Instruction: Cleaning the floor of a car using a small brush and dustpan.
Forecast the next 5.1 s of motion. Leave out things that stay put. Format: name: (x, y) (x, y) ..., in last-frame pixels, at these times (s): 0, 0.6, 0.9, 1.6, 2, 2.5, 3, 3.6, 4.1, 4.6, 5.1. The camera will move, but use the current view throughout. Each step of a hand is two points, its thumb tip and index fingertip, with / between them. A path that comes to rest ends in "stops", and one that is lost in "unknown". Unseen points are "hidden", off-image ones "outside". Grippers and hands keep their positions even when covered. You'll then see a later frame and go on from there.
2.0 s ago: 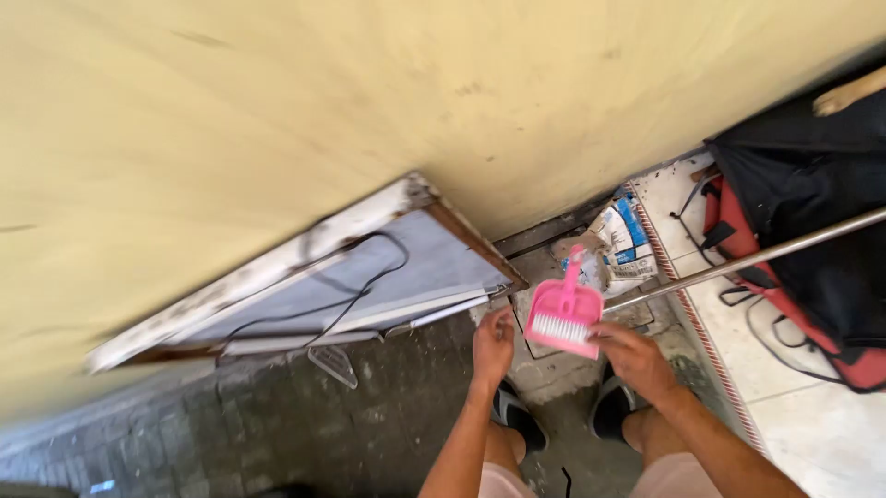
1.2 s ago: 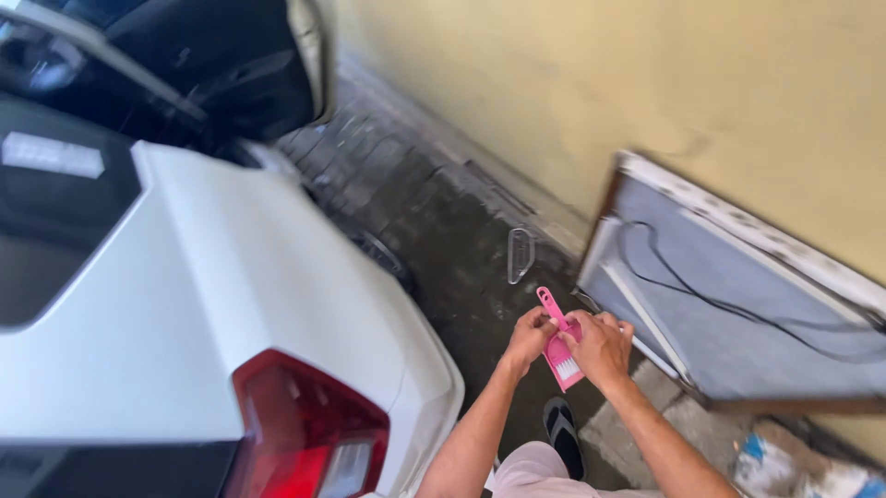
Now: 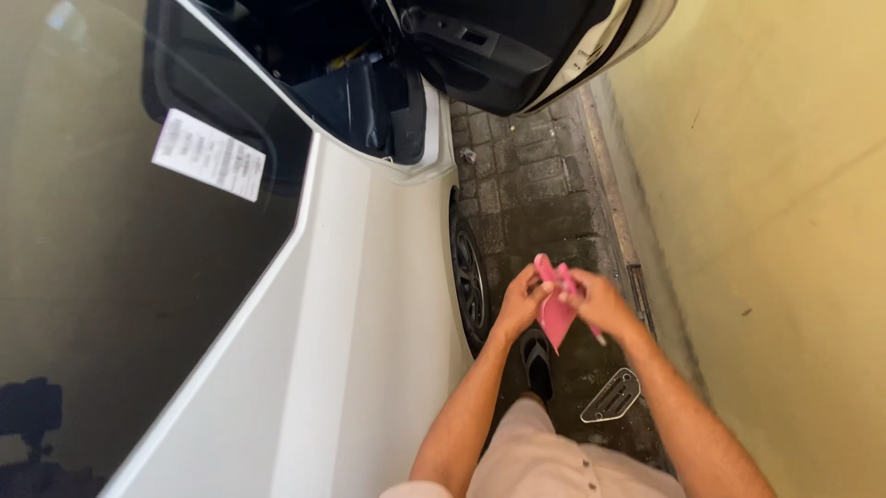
pink dustpan: (555, 314) (601, 138) (628, 102) (666, 80) (653, 68) (609, 50) outside outside outside outside outside
small pink hand brush: (587, 315) (617, 165) (644, 128) (649, 115) (636, 105) (606, 84) (546, 10) outside outside outside outside
white rear car door: (512, 48) (512, 48) outside (496, 13) (419, 49) (378, 72) (348, 185) stops
left hand: (553, 283)/(552, 269) (597, 108)/(608, 77) outside outside (552, 26)/(539, 20) (460, 75)/(450, 70) (461, 17)/(451, 12) outside outside outside outside
right hand: (561, 294)/(559, 276) (615, 128)/(624, 126) (648, 93)/(656, 94) (671, 88)/(678, 85) (654, 80)/(663, 75) (615, 57)/(622, 53) outside outside outside outside outside

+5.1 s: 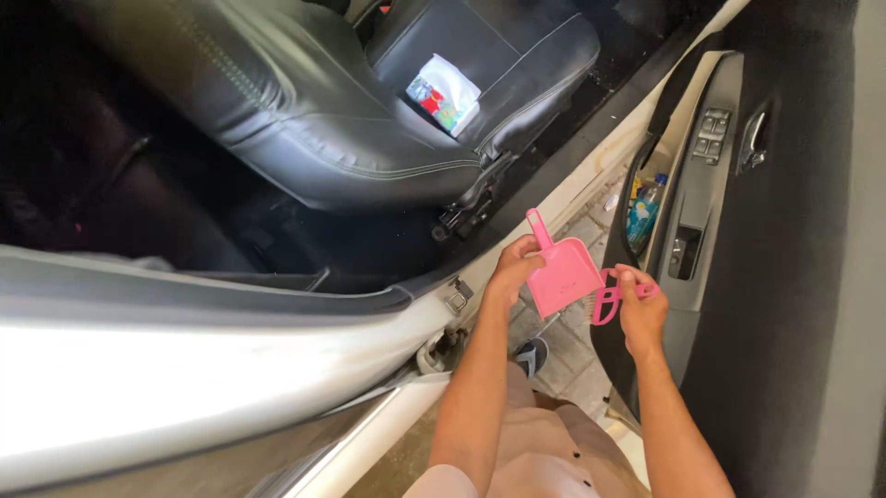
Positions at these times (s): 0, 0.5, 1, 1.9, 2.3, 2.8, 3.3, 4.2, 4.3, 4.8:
pink dustpan: (562, 274) (562, 211) (573, 112) outside outside outside outside stops
small pink hand brush: (608, 302) (605, 262) (609, 228) (611, 116) (627, 77) (609, 54) (607, 49) (579, 64) (589, 69) (601, 55)
left hand: (543, 260)/(549, 243) (543, 183)/(546, 182) (559, 106)/(553, 106) outside outside outside outside outside stops
right hand: (625, 270)/(618, 265) (615, 236)/(614, 236) (623, 206)/(619, 207) (629, 104)/(629, 105) (643, 73)/(640, 73) (630, 44)/(626, 45) (619, 53)/(620, 48) (601, 49)/(594, 53) (609, 50)/(600, 58) (614, 42)/(603, 57)

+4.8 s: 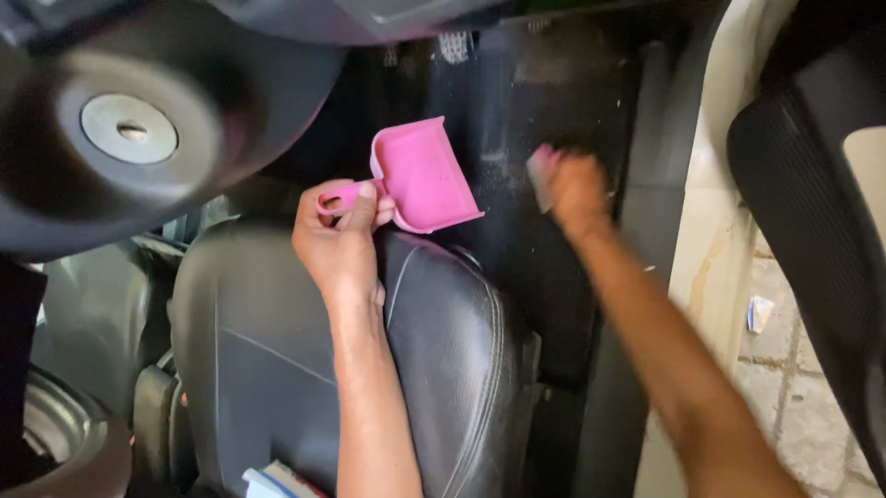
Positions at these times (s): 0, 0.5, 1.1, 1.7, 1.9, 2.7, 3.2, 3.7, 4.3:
pink dustpan: (422, 176) (421, 178) (409, 180) (407, 180) (404, 181) (385, 195) (422, 194) (410, 196) (378, 193)
small pink hand brush: (544, 176) (533, 300) (542, 334) (551, 248) (548, 260) (568, 267) (556, 243) (565, 256) (565, 256)
black leather driver's seat: (325, 373) (325, 373) (325, 373) (325, 373) (325, 373) (325, 373) (325, 373) (325, 373) (401, 396)
left hand: (366, 187)/(352, 183) (367, 183)/(354, 182) (363, 179)/(350, 183) (364, 182)/(351, 185) (369, 180)/(354, 183) (349, 220)/(336, 207) (356, 204)/(343, 196) (355, 200)/(344, 199) (348, 202)/(336, 183)
right hand: (547, 155)/(550, 182) (531, 280)/(527, 288) (543, 316)/(544, 313) (563, 255)/(561, 250) (560, 270)/(556, 261) (596, 254)/(591, 249) (540, 274)/(536, 259) (493, 274)/(483, 267) (451, 246)/(445, 257)

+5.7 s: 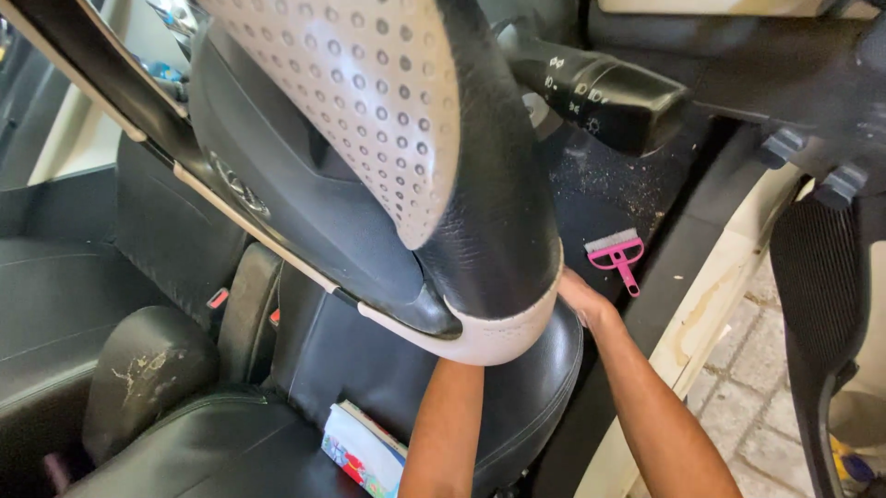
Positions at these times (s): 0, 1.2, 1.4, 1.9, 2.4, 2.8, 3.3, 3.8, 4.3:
pink dustpan: hidden (509, 176) (516, 176) (517, 174) (518, 177) (521, 176) (526, 178) (535, 180) (538, 180)
small pink hand brush: (616, 255) (568, 212) (506, 218) (583, 183) (605, 193) (511, 205) (562, 172) (605, 156) (659, 147)
black leather driver's seat: (408, 380) (433, 325) stops
left hand: (474, 238)/(464, 226) (467, 178)/(467, 182) (472, 182)/(470, 183) (471, 187)/(469, 187) (474, 188)/(472, 189) (475, 188)/(475, 188) (479, 189)/(479, 189) (485, 190)/(485, 189) (487, 191)/(488, 188)
right hand: (536, 266)/(527, 257) (604, 221)/(600, 213) (529, 223)/(527, 217) (590, 188)/(593, 190) (621, 185)/(621, 184) (533, 198)/(533, 202) (583, 181)/(585, 178) (632, 156)/(628, 155) (688, 166)/(700, 163)

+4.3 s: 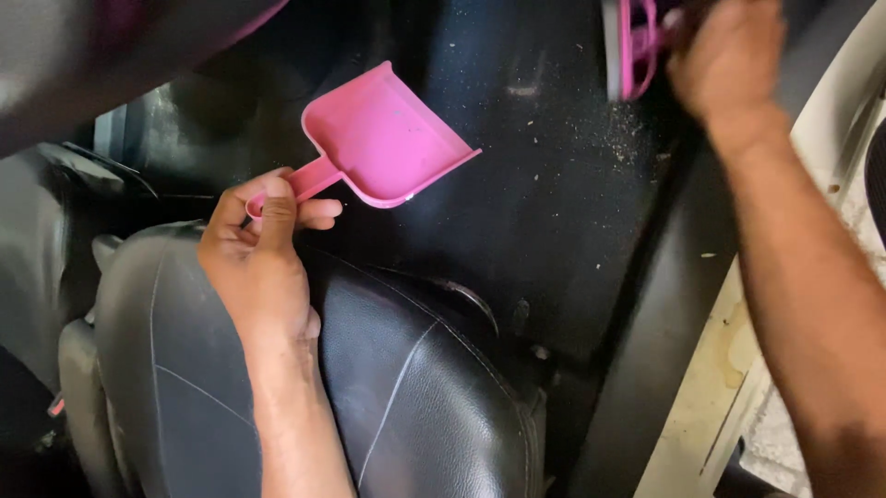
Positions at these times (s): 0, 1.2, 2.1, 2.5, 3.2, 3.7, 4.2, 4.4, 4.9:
pink dustpan: (386, 136) (377, 135) (377, 137) (380, 135) (414, 154) (679, 337) (585, 260) (574, 254) (576, 245)
small pink hand brush: (633, 41) hidden outside (607, 70) (630, 98) (641, 93) (578, 94) (528, 125) (623, 40)
left hand: (277, 180)/(288, 173) (275, 170)/(286, 169) (278, 170)/(293, 170) (274, 169)/(291, 165) (321, 187)/(332, 179) (607, 451)/(593, 442) (554, 304)/(552, 306) (547, 300)/(547, 293) (544, 300)/(543, 287)
right hand: (683, 56)/(704, 46) (680, 79)/(691, 83) (685, 38)/(694, 42) (643, 78)/(637, 75) (669, 120)/(661, 91) (683, 119)/(674, 92) (640, 115)/(617, 90) (540, 139)/(534, 125) (636, 57)/(657, 52)

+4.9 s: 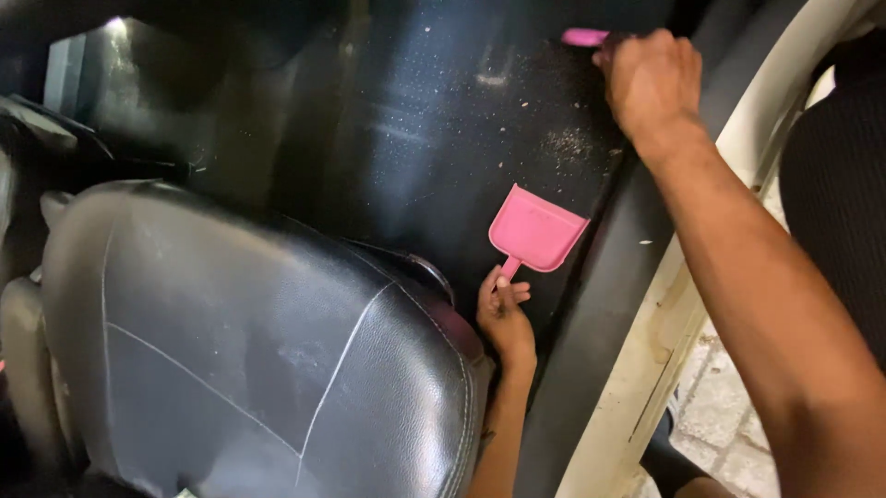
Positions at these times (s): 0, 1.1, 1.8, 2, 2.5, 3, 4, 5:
pink dustpan: (536, 230) (525, 226) (532, 226) (519, 228) (525, 226) (529, 250) stops
small pink hand brush: (587, 37) (555, 177) (581, 125) (537, 219) (538, 152) (591, 124) (544, 192) (549, 183)
right hand: (597, 54)/(617, 52) (549, 198)/(560, 200) (589, 138)/(593, 147) (545, 205)/(557, 212) (559, 175)/(558, 180) (594, 149)/(610, 154) (552, 203)/(565, 212) (568, 217)/(573, 220)

